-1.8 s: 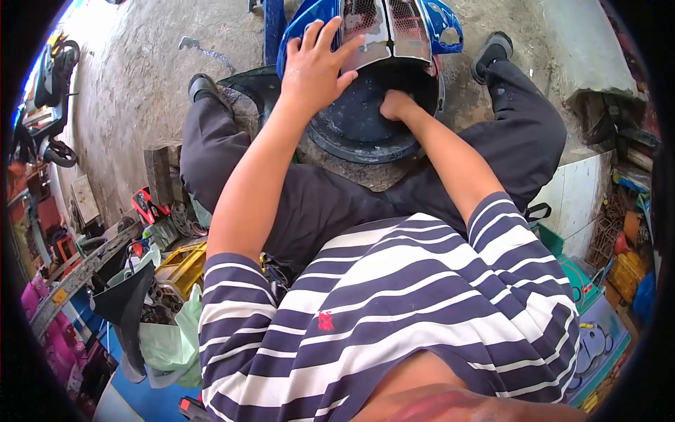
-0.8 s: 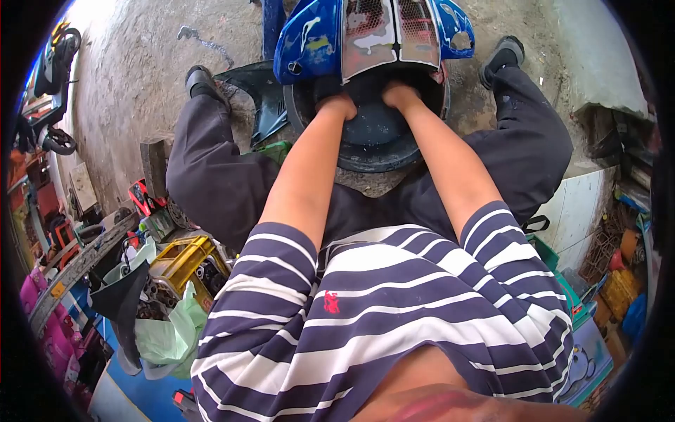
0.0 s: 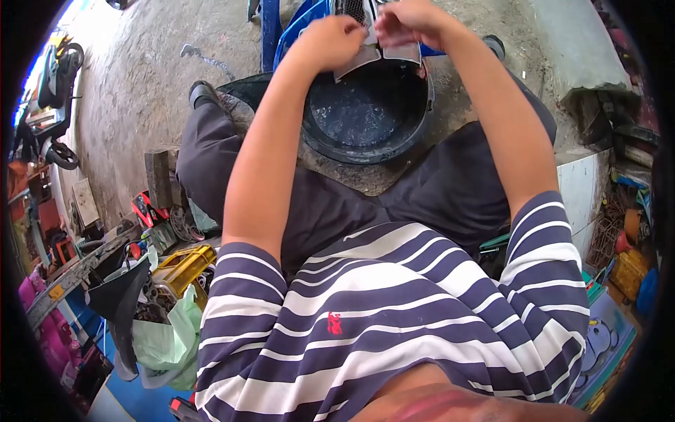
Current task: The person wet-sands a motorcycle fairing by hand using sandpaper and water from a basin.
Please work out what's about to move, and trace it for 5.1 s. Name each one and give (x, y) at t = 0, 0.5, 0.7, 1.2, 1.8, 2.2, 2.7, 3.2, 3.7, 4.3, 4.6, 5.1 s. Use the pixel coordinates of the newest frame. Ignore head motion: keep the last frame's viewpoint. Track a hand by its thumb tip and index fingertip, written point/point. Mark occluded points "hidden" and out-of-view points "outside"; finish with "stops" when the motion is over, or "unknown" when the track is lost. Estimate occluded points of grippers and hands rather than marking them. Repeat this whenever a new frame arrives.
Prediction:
blue and silver motorcycle fairing: (371, 37) (371, 33) (371, 32) (349, 32) (353, 49) (356, 47) (355, 48) (356, 53) stops
piece of sandpaper: (421, 72) (421, 72) (421, 72) (421, 72) (421, 72) (416, 62) (429, 40) (398, 76) (402, 82) (391, 67) (383, 67) (366, 81)
left hand: (363, 33)/(357, 34) (345, 34)/outside (347, 34)/outside (337, 54)/(291, 6) (351, 71)/(322, 11) (350, 69)/(328, 11) (358, 68)/(312, 6) (353, 63)/(318, 15) (351, 50)/(350, 8) (348, 42)/(352, 13) (344, 42)/(354, 19) (343, 44)/(355, 19)
right hand: (373, 9)/(372, 25) (396, 9)/outside (397, 6)/outside (374, 3)/outside (365, 8)/outside (416, 45)/(414, 52) (423, 29)/(428, 26) (393, 75)/(396, 64) (395, 77)/(396, 67) (381, 80)/(376, 61) (387, 76)/(380, 57) (375, 81)/(370, 69)

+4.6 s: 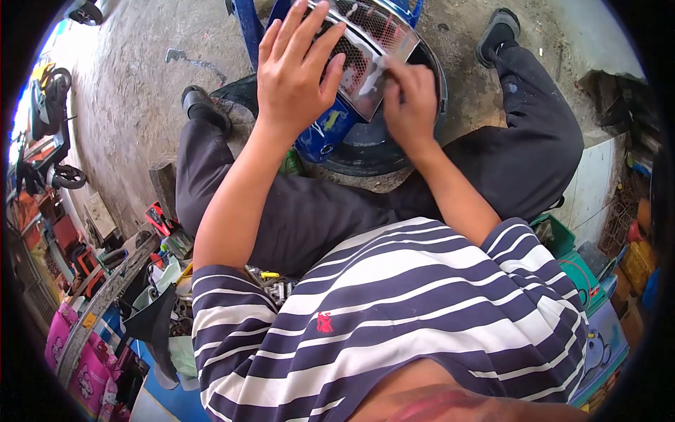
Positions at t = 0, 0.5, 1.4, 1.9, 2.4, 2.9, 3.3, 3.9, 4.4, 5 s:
blue and silver motorcycle fairing: (356, 51) (357, 48) (349, 43) (345, 43) (347, 43) (349, 44) (350, 44) (349, 42) (355, 41) hidden
piece of sandpaper: (386, 66) (368, 85) (361, 89) (363, 84) (369, 70) (357, 86) (379, 55) (368, 67) (354, 99) (360, 84)
right hand: (391, 82)/(381, 63) (378, 91)/(371, 80) (369, 101)/(360, 88) (380, 103)/(363, 88) (381, 93)/(361, 76) (373, 100)/(352, 88) (381, 88)/(368, 71) (381, 79)/(363, 65) (369, 115)/(354, 105) (375, 102)/(356, 93)

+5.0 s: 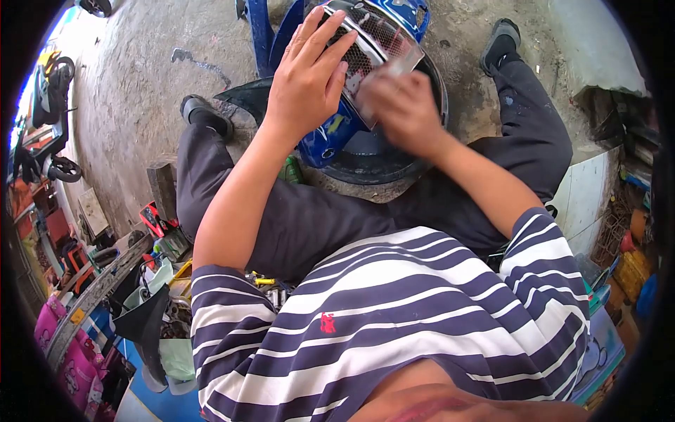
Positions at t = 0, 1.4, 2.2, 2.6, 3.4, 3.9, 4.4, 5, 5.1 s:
piece of sandpaper: (369, 93) (361, 112) (369, 84) (361, 101) (370, 86) (361, 103) (389, 70) (366, 92) (388, 63)
right hand: (381, 113)/(363, 102) (379, 120)/(362, 111) (384, 97)/(364, 84) (378, 112)/(360, 100) (386, 95)/(376, 82) (377, 113)/(366, 101) (392, 89)/(382, 75) (390, 93)/(377, 81) (396, 82)/(386, 68)

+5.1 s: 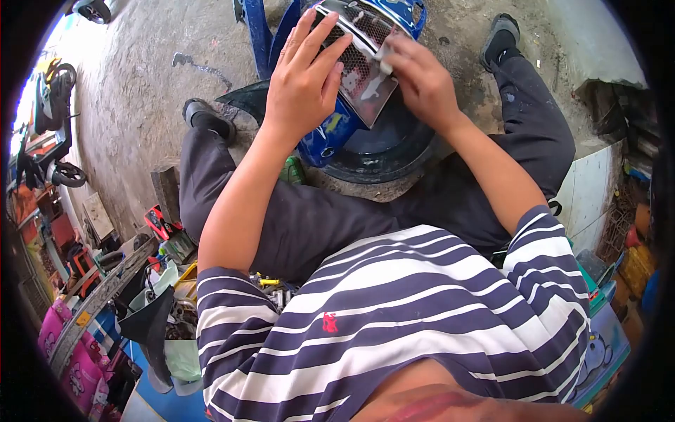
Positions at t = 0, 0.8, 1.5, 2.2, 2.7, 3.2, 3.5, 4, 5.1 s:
piece of sandpaper: (385, 61) (371, 73) (398, 56) (409, 49) (397, 66) (392, 70) (391, 69) (403, 52) (414, 45)
right hand: (394, 80)/(383, 67) (395, 69)/(386, 62) (405, 65)/(404, 57) (413, 58)/(410, 51) (395, 75)/(399, 62) (401, 72)/(400, 65) (404, 69)/(402, 61) (407, 68)/(403, 54) (411, 60)/(408, 45)

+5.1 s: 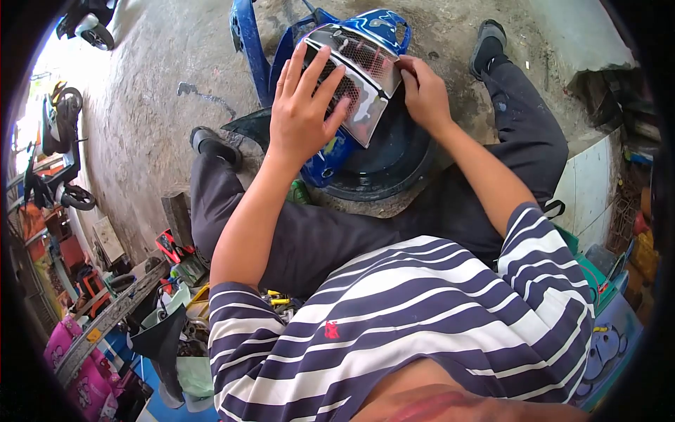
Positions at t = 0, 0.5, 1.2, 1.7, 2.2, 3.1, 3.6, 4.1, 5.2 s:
blue and silver motorcycle fairing: (350, 76) (350, 76) (350, 77) (346, 76) (349, 75) (344, 94) (318, 136) (350, 123) (367, 73)
piece of sandpaper: (399, 65) (354, 134) (352, 132) (363, 104) (351, 130) (459, 45) (422, 69) (410, 73) (446, 59)
left hand: (342, 100)/(343, 69) (335, 92)/(342, 69) (330, 91)/(342, 70) (330, 91)/(341, 69) (329, 90)/(341, 68) (329, 127)/(277, 64) (297, 134)/(333, 60) (343, 127)/(371, 84) (343, 112)/(306, 66)
right hand: (397, 80)/(393, 66) (368, 135)/(363, 129) (368, 141)/(363, 137) (373, 125)/(369, 117) (364, 141)/(362, 136) (453, 44)/(445, 33) (423, 64)/(414, 57) (409, 70)/(401, 64) (436, 60)/(424, 50)

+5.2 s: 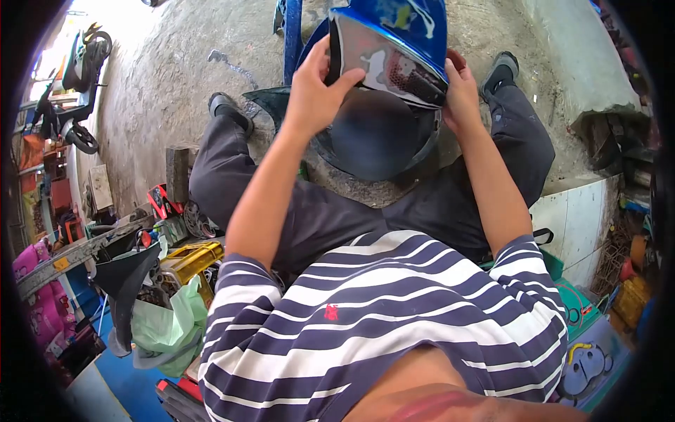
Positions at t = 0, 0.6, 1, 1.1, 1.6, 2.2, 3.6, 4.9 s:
blue and silver motorcycle fairing: (386, 55) (374, 95) (375, 104) (373, 102) (369, 95) (366, 82) (369, 87) (368, 80)
piece of sandpaper: (455, 60) (454, 78) (430, 71) (410, 77) (400, 70) (383, 90) (388, 82) (376, 105)
left hand: (361, 74)/(340, 36) (371, 61)/(364, 26) (366, 69)/(361, 41) (367, 74)/(363, 47) (350, 87)/(358, 61) (379, 120)/(352, 55) (384, 138)/(352, 63) (378, 135)/(349, 58)
right hand: (445, 59)/(437, 51) (449, 68)/(444, 64) (426, 77)/(424, 67) (414, 81)/(409, 70) (402, 84)/(390, 70) (396, 79)/(384, 65) (396, 79)/(385, 65) (396, 91)/(384, 80)

